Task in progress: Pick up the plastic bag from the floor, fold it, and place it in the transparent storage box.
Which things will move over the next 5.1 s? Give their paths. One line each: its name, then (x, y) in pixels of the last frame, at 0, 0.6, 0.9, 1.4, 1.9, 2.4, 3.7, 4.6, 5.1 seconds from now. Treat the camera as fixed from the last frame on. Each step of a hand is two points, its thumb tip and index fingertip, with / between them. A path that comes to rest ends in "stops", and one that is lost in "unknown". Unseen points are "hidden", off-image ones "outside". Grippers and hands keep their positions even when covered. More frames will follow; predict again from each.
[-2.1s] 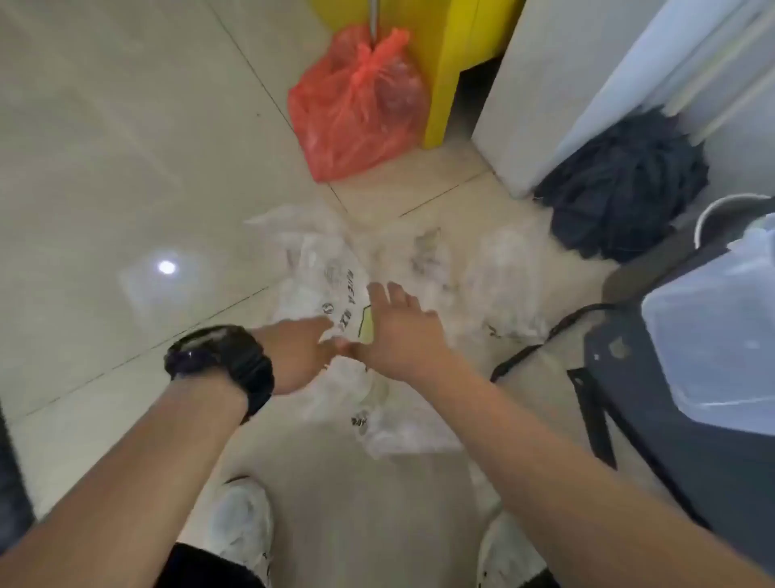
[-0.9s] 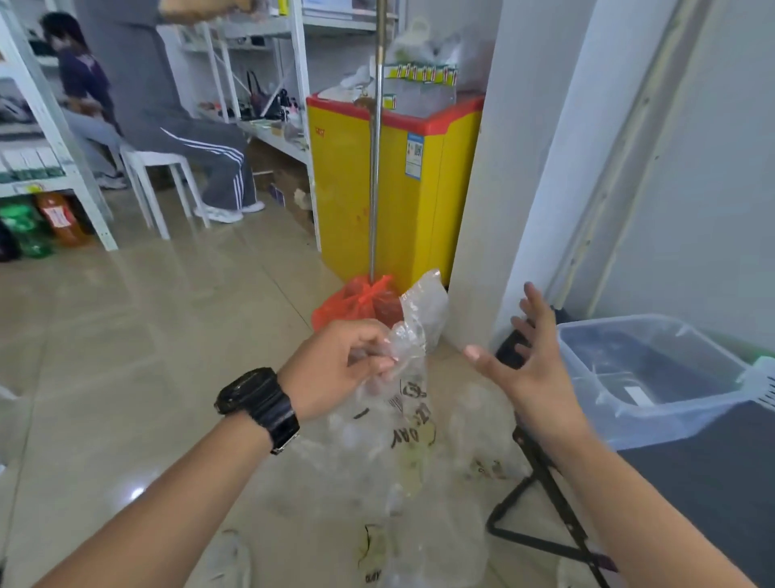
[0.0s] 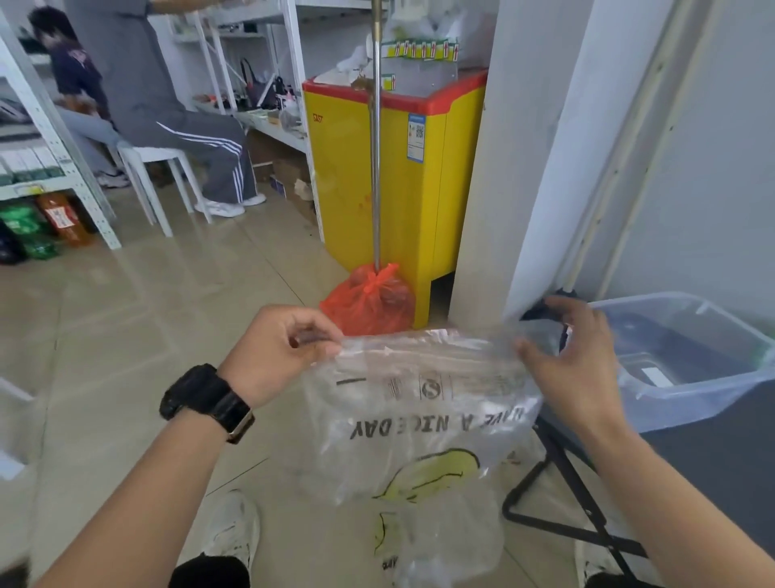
clear plastic bag with yellow smiley face: (412, 424) (458, 402) (480, 404) (449, 380) (450, 387) (411, 374) (343, 400) (398, 380) (412, 405)
left hand: (342, 350)/(344, 347) (362, 390)/(365, 375) (338, 376)/(343, 387) (277, 337)/(283, 327) (280, 355)/(271, 350) (228, 328)/(226, 310) (238, 271)/(236, 254) (335, 314)/(342, 316) (299, 313)/(308, 314)
right hand: (513, 337)/(533, 310) (526, 294)/(521, 306) (569, 288)/(563, 293) (600, 282)/(591, 302) (595, 273)/(591, 293) (553, 277)/(531, 305) (497, 417)/(497, 422) (502, 348)/(501, 344) (515, 355)/(511, 342)

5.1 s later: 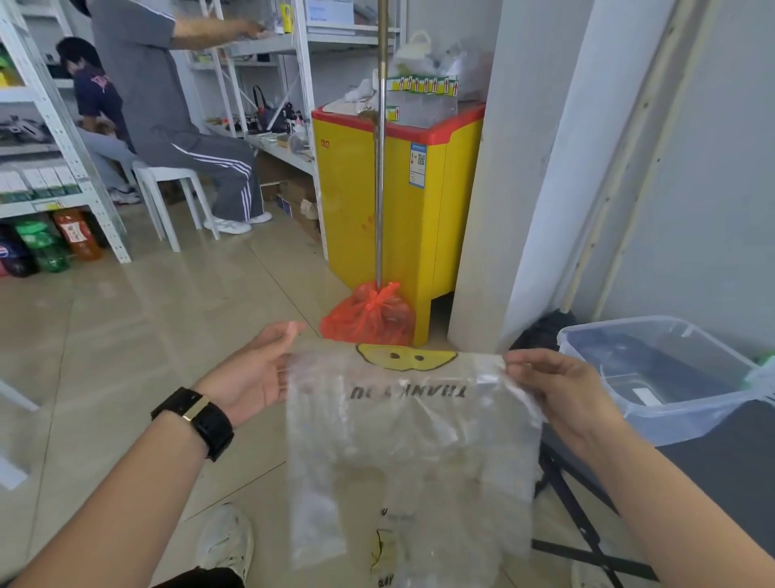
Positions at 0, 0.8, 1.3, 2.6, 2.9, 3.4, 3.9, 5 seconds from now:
clear plastic bag with yellow smiley face: (409, 418) (416, 414) (412, 404) (393, 384) (387, 398) (394, 395) (416, 468) (382, 427)
left hand: (307, 330)/(314, 331) (303, 357)/(310, 345) (298, 345)/(302, 356) (319, 315)/(317, 306) (321, 324)/(312, 310) (305, 325)/(299, 313) (419, 382)/(425, 354) (352, 354)/(387, 359)
right hand: (507, 372)/(503, 360) (505, 368)/(500, 367) (516, 344)/(507, 356) (491, 386)/(476, 359) (469, 372)/(460, 335) (485, 353)/(481, 340) (404, 416)/(401, 387) (449, 463)/(424, 433)

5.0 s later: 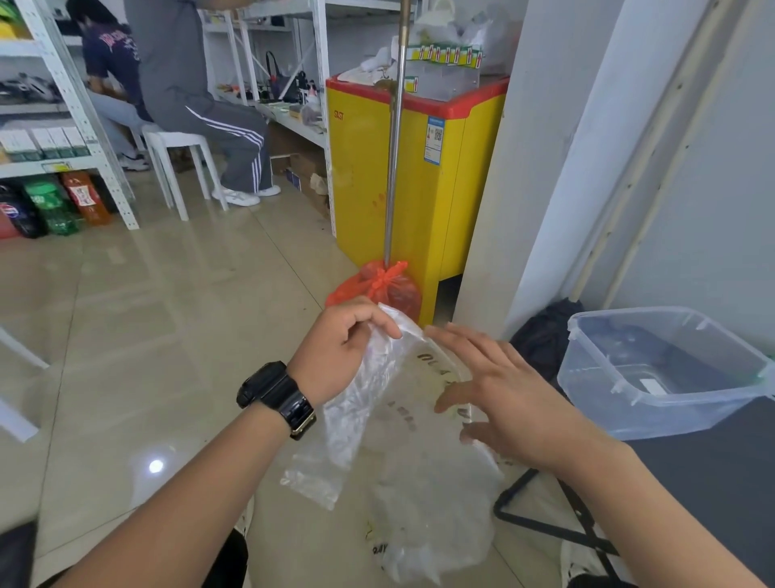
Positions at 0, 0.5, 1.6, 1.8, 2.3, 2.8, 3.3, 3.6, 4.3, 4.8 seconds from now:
clear plastic bag with yellow smiley face: (387, 400) (404, 393) (395, 442) (398, 424) (394, 407) (403, 396) (425, 418) (455, 391) (460, 389) (455, 394)
left hand: (361, 326)/(396, 333) (358, 320)/(378, 322) (416, 348)/(416, 360) (405, 341)/(414, 347) (406, 335)/(408, 351) (406, 325)/(396, 347) (441, 358)/(438, 358) (426, 379)/(394, 387) (386, 338)/(368, 344) (404, 355)/(378, 370)
right hand: (452, 438)/(429, 408) (463, 403)/(449, 401) (462, 366)/(470, 365) (476, 378)/(471, 371) (476, 391)/(485, 400) (477, 379)/(482, 384) (444, 363)/(448, 335) (501, 327)/(498, 333) (523, 318)/(525, 341) (529, 315)/(518, 343)

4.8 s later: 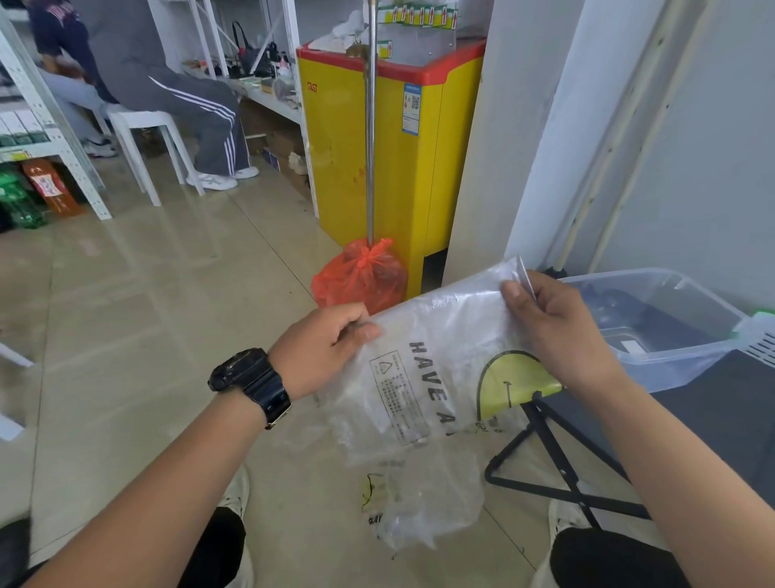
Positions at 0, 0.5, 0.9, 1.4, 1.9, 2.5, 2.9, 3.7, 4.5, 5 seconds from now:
clear plastic bag with yellow smiley face: (436, 364) (380, 363) (383, 373) (377, 369) (380, 381) (370, 394) (355, 423) (414, 337) (413, 358) (420, 354)
left hand: (383, 328)/(358, 345) (372, 293)/(364, 307) (376, 301)/(373, 292) (377, 303)/(375, 308) (352, 283)/(354, 291) (345, 266)/(349, 274) (358, 294)/(363, 300) (378, 317)/(379, 290) (419, 325)/(440, 332) unknown
right hand: (508, 281)/(497, 309) (470, 315)/(470, 312) (453, 330)/(453, 310) (430, 361)/(425, 338) (442, 313)/(441, 309) (414, 384)/(423, 390) (408, 377)/(407, 342) (457, 337)/(442, 317) (455, 319)/(442, 308) (436, 300)/(434, 289)

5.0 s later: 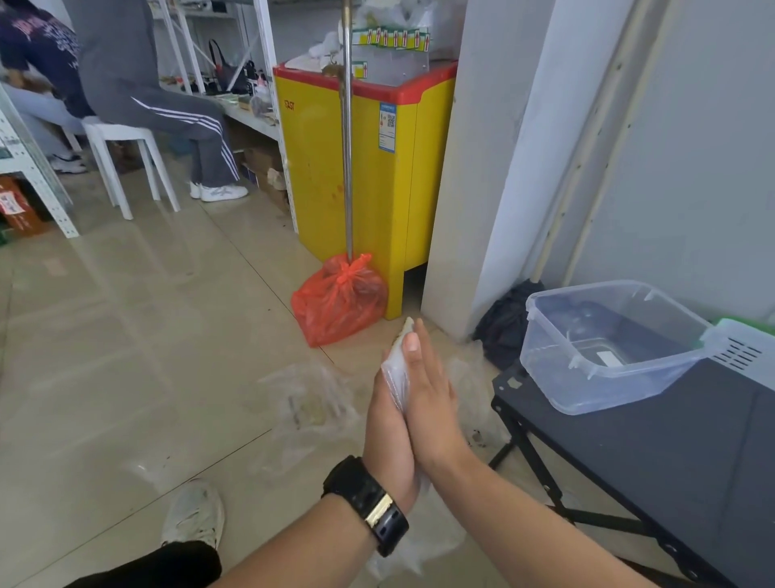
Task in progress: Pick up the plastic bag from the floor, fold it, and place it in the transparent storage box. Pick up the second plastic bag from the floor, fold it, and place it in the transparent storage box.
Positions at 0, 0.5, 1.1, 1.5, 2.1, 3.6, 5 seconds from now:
clear plastic bag with yellow smiley face: (397, 376) (443, 404) (556, 325) (613, 336) (593, 367) stops
clear plastic bag with yellow smiley face: (418, 533) (418, 533) (418, 533) (418, 533) (418, 533) (408, 362) (430, 365)
right hand: (412, 321)/(410, 308) (412, 350)/(409, 332) (604, 309)/(605, 297) (672, 325)/(669, 322) (473, 316)/(469, 318) (480, 271)/(473, 300) (521, 292)/(517, 303)

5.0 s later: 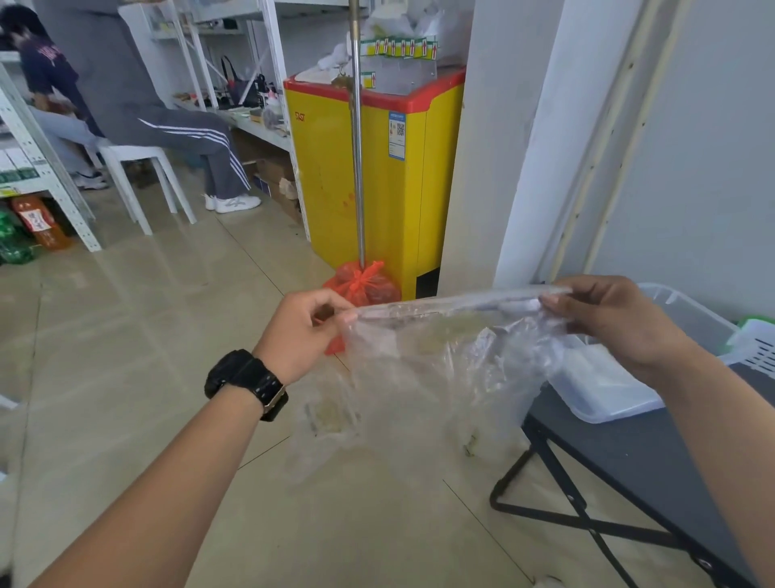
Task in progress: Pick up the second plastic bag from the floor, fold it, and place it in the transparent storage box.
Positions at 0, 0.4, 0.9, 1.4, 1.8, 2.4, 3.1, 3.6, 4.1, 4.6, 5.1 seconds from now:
clear plastic bag with yellow smiley face: (448, 376) (424, 385) (444, 369) (444, 366) (418, 372) (382, 403) (351, 378) (352, 367) (339, 376) (383, 371) (404, 318)
left hand: (355, 314)/(359, 318) (415, 325)/(402, 308) (349, 347)/(358, 330) (288, 340)/(283, 361) (351, 300)/(335, 262) (415, 330)/(417, 276) (279, 274)/(285, 273) (297, 287)/(298, 278) (247, 267)/(256, 269) (322, 297)/(322, 284) (333, 288)/(342, 288)
right hand: (537, 300)/(534, 310) (429, 317)/(430, 323) (541, 271)/(543, 274) (563, 276)/(567, 282) (475, 278)/(472, 309) (424, 339)/(436, 361) (411, 356)/(414, 365) (437, 376)/(430, 385) (531, 402)/(522, 423) (422, 327)/(421, 334) (470, 316)/(470, 309)

